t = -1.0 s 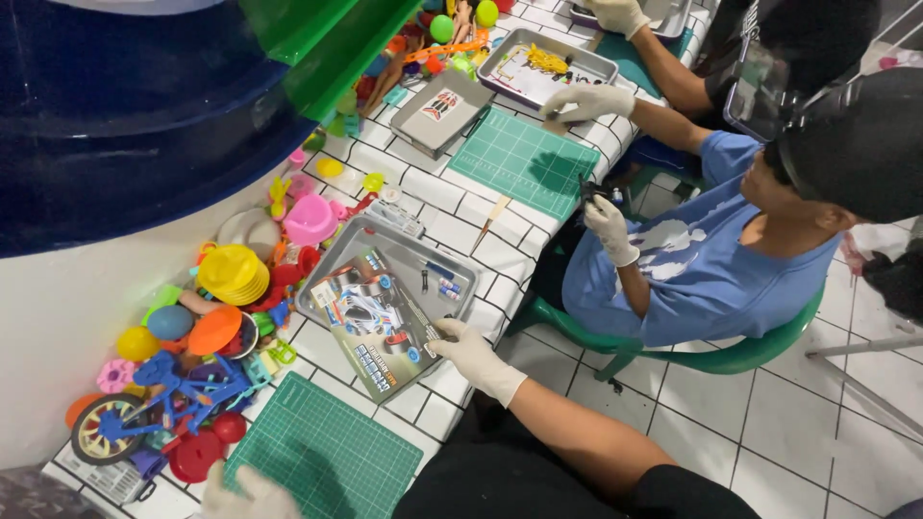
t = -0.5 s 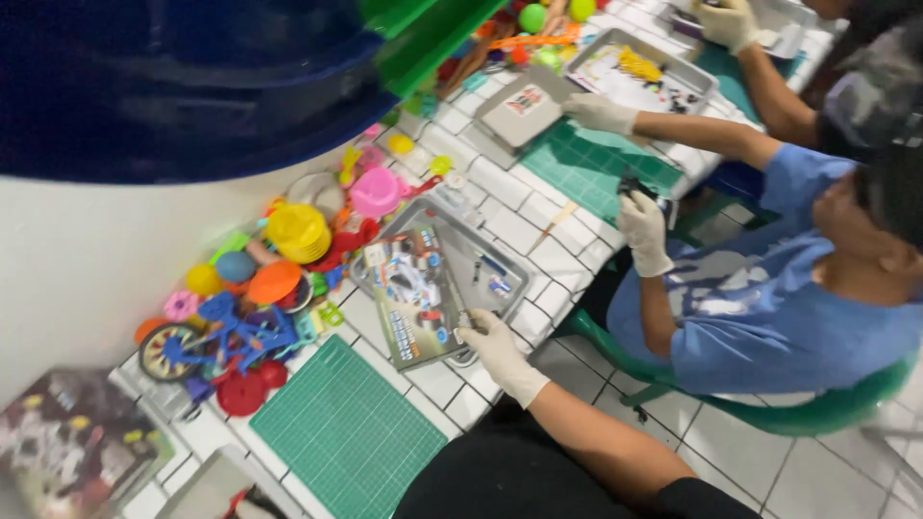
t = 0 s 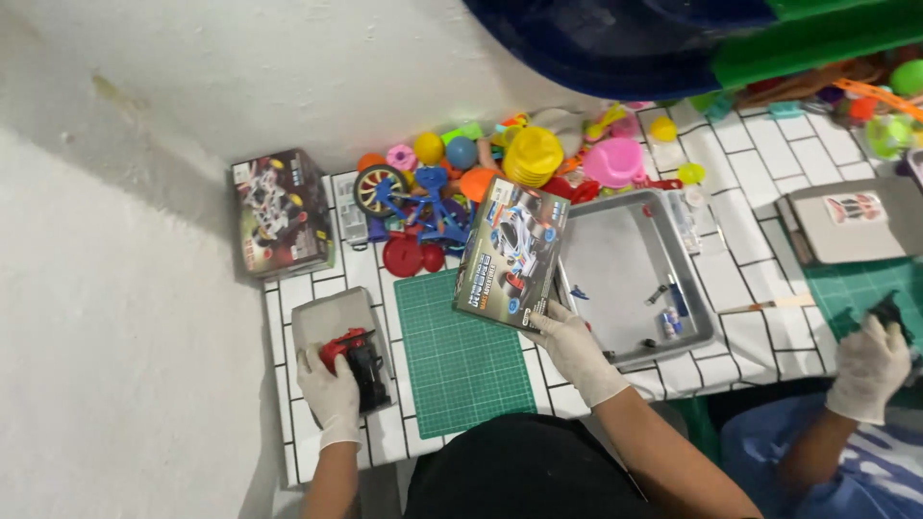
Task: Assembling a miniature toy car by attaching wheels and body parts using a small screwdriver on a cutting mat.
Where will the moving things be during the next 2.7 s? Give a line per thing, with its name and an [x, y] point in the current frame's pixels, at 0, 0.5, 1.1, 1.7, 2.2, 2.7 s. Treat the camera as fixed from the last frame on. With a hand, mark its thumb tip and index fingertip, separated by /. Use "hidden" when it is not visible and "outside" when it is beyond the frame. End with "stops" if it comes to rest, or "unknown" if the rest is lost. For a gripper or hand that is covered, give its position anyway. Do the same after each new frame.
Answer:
box lid with blue and white race car picture: [512, 254] [403, 289] [368, 327] [330, 334] [299, 339] [299, 339]
open cardboard box with red and black car parts: [342, 353] [340, 357] [297, 354] [317, 344] [412, 302] [531, 286]
left hand: [340, 355]/[314, 342] [308, 387]/[301, 380] [253, 393]/[248, 380] [274, 371]/[273, 361] [373, 303]/[382, 286] [476, 292]/[482, 278]
right hand: [524, 312]/[532, 293] [441, 336]/[451, 313] [409, 365]/[422, 338] [369, 340]/[373, 334] [454, 313]/[445, 292] [588, 324]/[569, 295]

